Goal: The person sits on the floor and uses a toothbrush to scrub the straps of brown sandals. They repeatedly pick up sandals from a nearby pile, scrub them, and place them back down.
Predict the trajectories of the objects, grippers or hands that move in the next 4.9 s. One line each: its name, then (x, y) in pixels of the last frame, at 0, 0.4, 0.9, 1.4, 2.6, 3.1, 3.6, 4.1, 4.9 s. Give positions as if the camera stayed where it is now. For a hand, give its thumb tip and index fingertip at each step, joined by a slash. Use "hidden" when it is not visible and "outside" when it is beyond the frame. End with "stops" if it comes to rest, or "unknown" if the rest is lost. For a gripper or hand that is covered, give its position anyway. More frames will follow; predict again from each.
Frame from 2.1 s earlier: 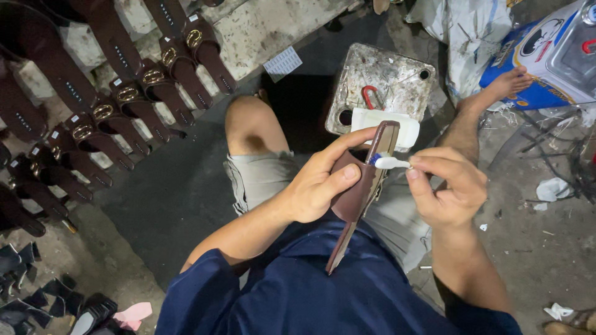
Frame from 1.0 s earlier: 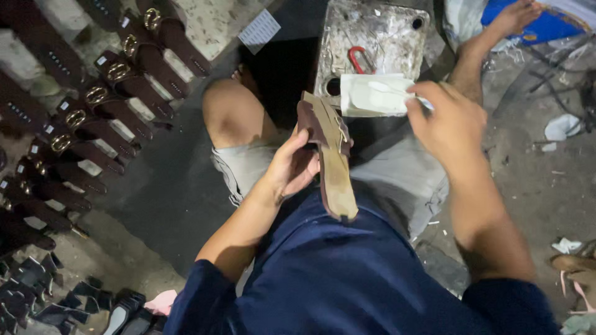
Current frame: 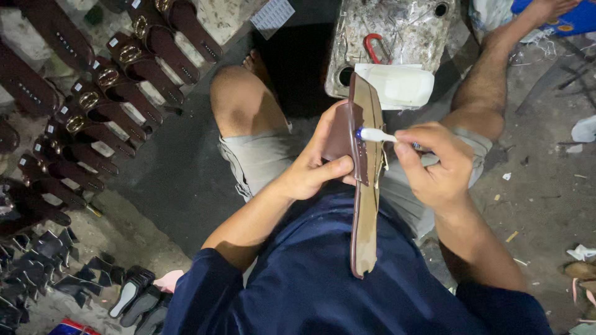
white toothbrush with blue bristles: (393, 139) (389, 158) (401, 120) (393, 162) (404, 179) (438, 210) (442, 102) (440, 123) (383, 176)
brown sandal with tan sole: (361, 169) (358, 170) (365, 181) (353, 157) (345, 142) (367, 125) (357, 116) (328, 129) (347, 131)
left hand: (350, 163)/(346, 101) (344, 167)/(340, 106) (355, 174)/(356, 110) (341, 145)/(324, 92) (334, 136)/(302, 80) (343, 117)/(306, 70) (357, 150)/(326, 90) (343, 141)/(307, 121) (348, 143)/(343, 145)
right hand: (401, 142)/(406, 135) (398, 155)/(402, 149) (410, 125)/(414, 115) (398, 161)/(404, 155) (408, 178)/(415, 171) (405, 178)/(426, 171) (439, 97)/(442, 87) (434, 126)/(441, 121) (387, 177)/(388, 170)

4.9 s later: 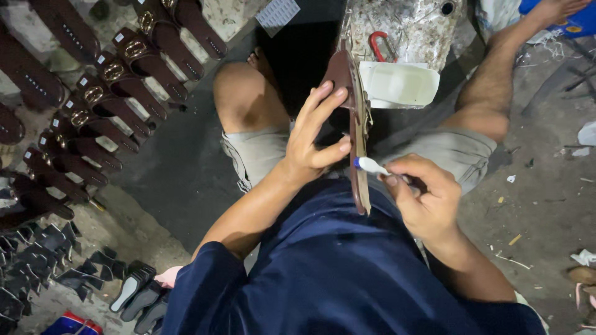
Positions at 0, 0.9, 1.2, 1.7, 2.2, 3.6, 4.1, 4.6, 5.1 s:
white toothbrush with blue bristles: (387, 172) (396, 179) (407, 166) (407, 164) (447, 110) (411, 153) (401, 164) (413, 154) (406, 113)
brown sandal with tan sole: (352, 126) (359, 131) (368, 151) (373, 155) (376, 146) (369, 149) (368, 146) (375, 142) (353, 138)
left hand: (352, 138)/(347, 139) (361, 151)/(350, 116) (366, 178)/(366, 132) (376, 190)/(369, 129) (352, 172)/(373, 123) (338, 165)/(368, 118) (335, 162)/(363, 117) (342, 163)/(369, 115) (318, 136)/(353, 106)
right hand: (391, 174)/(392, 165) (398, 181)/(405, 174) (412, 166)/(417, 159) (410, 168)/(419, 161) (449, 121)/(458, 113) (413, 150)/(424, 148) (408, 159)/(415, 154) (423, 146)/(431, 146) (416, 117)/(421, 113)

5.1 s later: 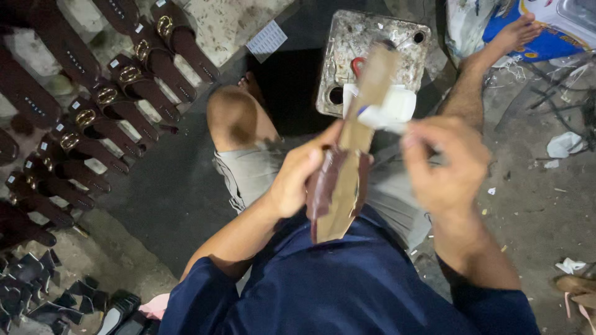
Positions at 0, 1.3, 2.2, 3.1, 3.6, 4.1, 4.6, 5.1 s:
white toothbrush with blue bristles: (400, 128) (391, 170) (404, 171) (401, 171) (396, 185) (390, 187) (385, 198) (385, 183)
brown sandal with tan sole: (351, 151) (362, 140) (371, 152) (365, 146) (358, 135) (351, 131) stops
left hand: (319, 147)/(350, 121) (337, 164)/(348, 160) (348, 186)/(357, 180) (339, 171)/(352, 169) (329, 159)/(345, 164) (321, 153)/(339, 157) (314, 146)/(335, 152) (307, 135)/(336, 140)
right hand: (410, 132)/(414, 128) (397, 173)/(402, 165) (413, 169)/(417, 162) (412, 174)/(417, 166) (403, 181)/(409, 179) (401, 185)/(406, 181) (394, 192)/(400, 188) (397, 180)/(400, 174)

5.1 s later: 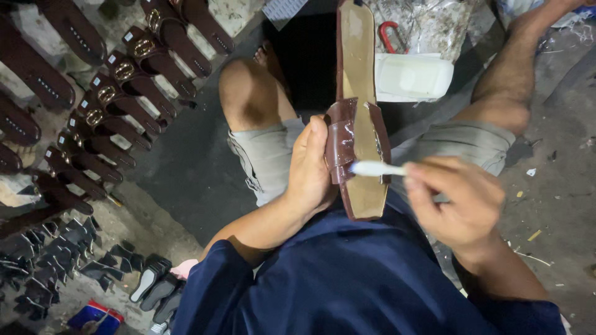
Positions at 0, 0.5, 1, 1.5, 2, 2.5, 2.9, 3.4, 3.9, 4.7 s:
white toothbrush with blue bristles: (399, 170) (413, 131) (432, 8) (574, 29) (559, 93) (557, 98) (559, 102) (565, 94) (542, 71) (464, 65)
brown sandal with tan sole: (357, 114) (360, 137) (401, 113) outside outside outside outside outside outside hidden
brown sandal with tan sole: (207, 25) (207, 25) (207, 25) (207, 25) (207, 25) (207, 25) (207, 25) (207, 25) (213, 27) (272, 110)
left hand: (313, 119)/(346, 124) (391, 175)/(388, 129) (368, 120)/(389, 31) outside outside outside outside outside outside (248, 98)/(259, 76)
right hand: (413, 166)/(416, 160) (434, 111)/(397, 97) (436, 41)/(400, 47) (539, 26)/(548, 28) (533, 88)/(540, 95) (536, 90)/(541, 96) (536, 96)/(540, 100) (543, 91)/(542, 95) (538, 74)/(548, 68) (462, 70)/(460, 62)

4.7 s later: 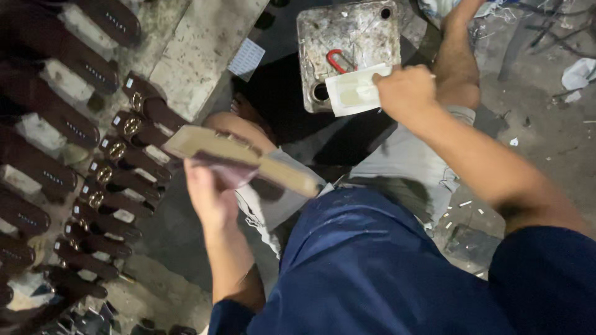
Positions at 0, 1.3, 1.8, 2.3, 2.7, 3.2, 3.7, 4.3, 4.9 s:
white toothbrush with blue bristles: (384, 82) (368, 153) (374, 165) (375, 164) (382, 170) (381, 164) (384, 171) (386, 90) (411, 119)
brown sandal with tan sole: (237, 162) (332, 132) (337, 139) (348, 156) (351, 165) (374, 188) (380, 198) (342, 170) (332, 170)
left hand: (196, 165)/(207, 141) (348, 177)/(328, 160) (351, 182)/(328, 160) (355, 195)/(328, 158) (355, 203)/(324, 150) (359, 223)/(343, 152) (353, 224)/(344, 149) (292, 150)/(322, 133) (305, 166)/(290, 125)
right hand: (383, 86)/(379, 80) (379, 157)/(376, 149) (380, 165)/(379, 159) (380, 165)/(382, 158) (386, 167)/(389, 162) (386, 159)/(391, 153) (389, 161)/(392, 155) (390, 94)/(388, 88) (402, 125)/(402, 118)

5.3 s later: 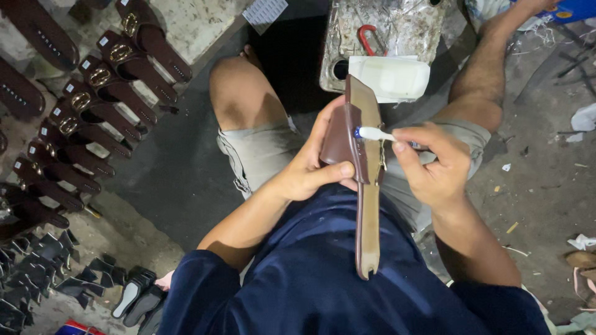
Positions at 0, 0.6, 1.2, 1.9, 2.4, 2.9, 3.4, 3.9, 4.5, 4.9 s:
white toothbrush with blue bristles: (391, 138) (390, 137) (389, 137) (395, 157) (405, 174) (467, 171) (429, 85) (430, 126) (380, 160) (381, 175)
brown sandal with tan sole: (360, 169) (361, 176) (358, 166) (345, 145) (336, 130) (378, 125) (328, 111) (335, 126) (348, 124) (339, 114)
left hand: (350, 168)/(341, 97) (351, 175)/(346, 102) (345, 162)/(330, 96) (339, 143)/(302, 84) (325, 128)/(286, 73) (355, 152)/(344, 96) (347, 147)/(313, 97) (336, 135)/(318, 128) (346, 140)/(340, 136) (341, 133)/(333, 124)
right hand: (397, 144)/(401, 135) (398, 140)/(398, 130) (395, 140)/(399, 131) (402, 160)/(405, 152) (407, 175)/(415, 169) (427, 150)/(443, 144) (409, 80)/(406, 76) (435, 132)/(432, 122) (384, 162)/(382, 154) (386, 177)/(387, 170)

